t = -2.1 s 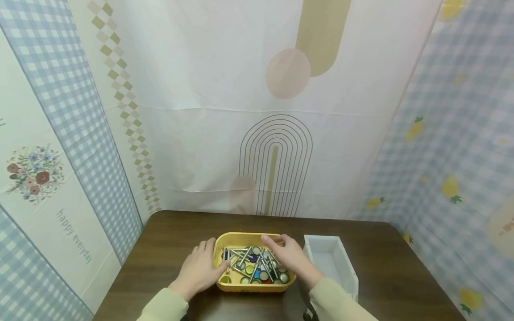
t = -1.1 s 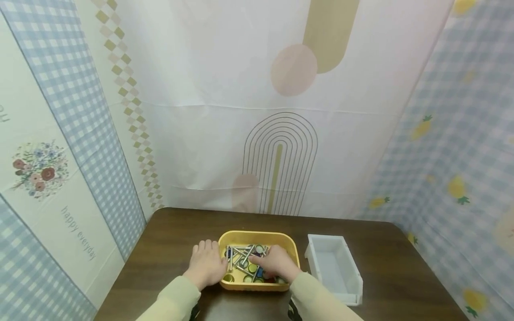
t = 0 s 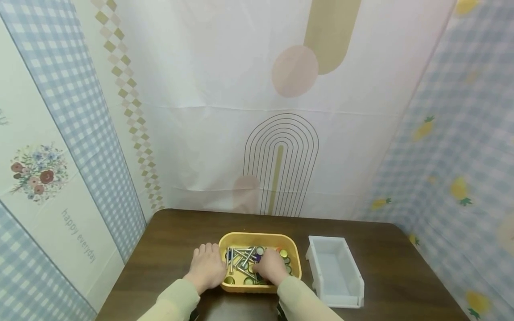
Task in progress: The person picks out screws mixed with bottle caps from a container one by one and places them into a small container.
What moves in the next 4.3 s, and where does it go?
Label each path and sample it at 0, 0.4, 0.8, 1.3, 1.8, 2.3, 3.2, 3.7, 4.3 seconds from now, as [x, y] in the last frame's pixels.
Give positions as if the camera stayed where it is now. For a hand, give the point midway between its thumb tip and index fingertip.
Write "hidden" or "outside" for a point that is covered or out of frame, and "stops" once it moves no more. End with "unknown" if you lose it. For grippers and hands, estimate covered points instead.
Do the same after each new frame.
long silver screw: hidden hidden [263, 268] [270, 263] [289, 249] [311, 250] [322, 267] [323, 270] hidden
right hand: [259, 268] [261, 268] [263, 262] [268, 256] [288, 246] [310, 244] [324, 266] [325, 269] [329, 264]

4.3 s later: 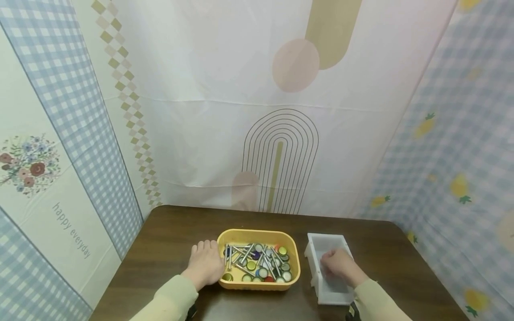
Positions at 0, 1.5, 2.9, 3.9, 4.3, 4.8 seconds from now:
long silver screw: [274, 264] hidden [270, 266] [297, 240] [320, 239] [323, 259]
right hand: [328, 263] [269, 262] [271, 262] [296, 236] [319, 236] [325, 257]

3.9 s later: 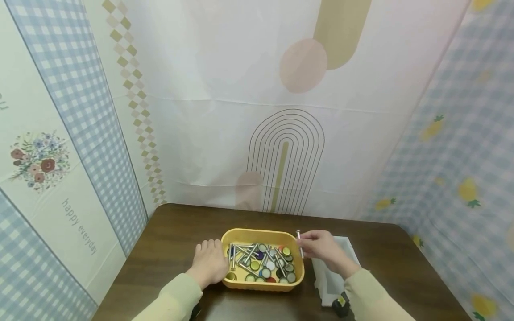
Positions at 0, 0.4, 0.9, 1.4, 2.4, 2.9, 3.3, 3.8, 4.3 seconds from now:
long silver screw: [300, 244] [324, 244] [327, 265] [327, 269] stops
right hand: [299, 240] [323, 241] [329, 263] [326, 265] [324, 242] [288, 246] [282, 259] [281, 265] [282, 263]

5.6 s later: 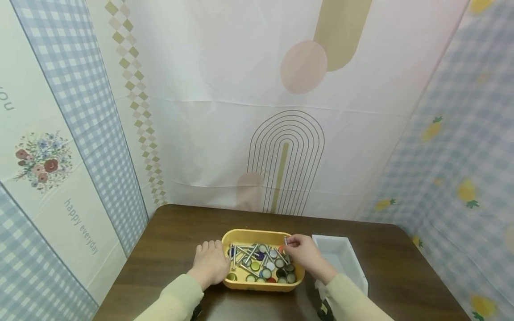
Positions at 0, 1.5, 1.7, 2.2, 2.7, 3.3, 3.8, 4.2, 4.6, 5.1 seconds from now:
long silver screw: [288, 250] [330, 264] [330, 268] stops
right hand: [286, 246] [331, 261] [333, 264] [336, 269] [335, 268] [334, 261] [306, 244] [277, 251] [272, 253] [274, 255]

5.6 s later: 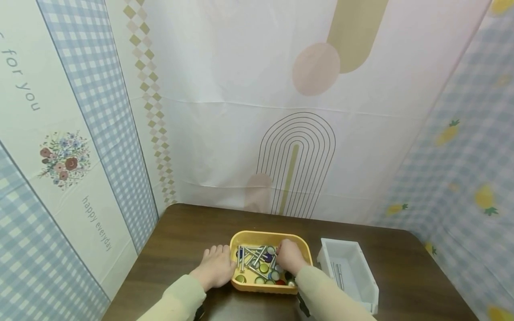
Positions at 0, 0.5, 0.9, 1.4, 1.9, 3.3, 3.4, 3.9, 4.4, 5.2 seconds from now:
silver screw: hidden [278, 255] [281, 253] [314, 244] [336, 250] [335, 267] stops
right hand: [284, 257] [281, 257] [284, 252] [313, 239] [337, 245] [334, 267] [334, 267] [335, 257] [306, 242] [292, 256]

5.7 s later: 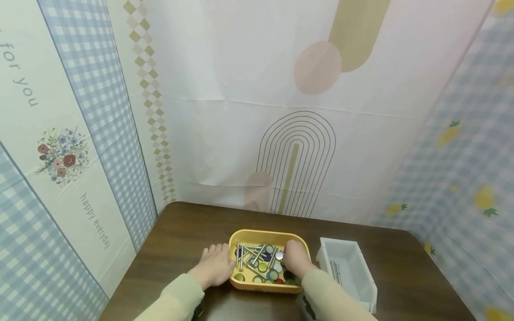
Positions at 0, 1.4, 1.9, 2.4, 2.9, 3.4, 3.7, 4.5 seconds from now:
long silver screw: hidden [286, 250] [306, 244] [331, 247] [333, 262] [335, 272] stops
right hand: [290, 257] [286, 246] [306, 240] [331, 242] [335, 263] [341, 269] stops

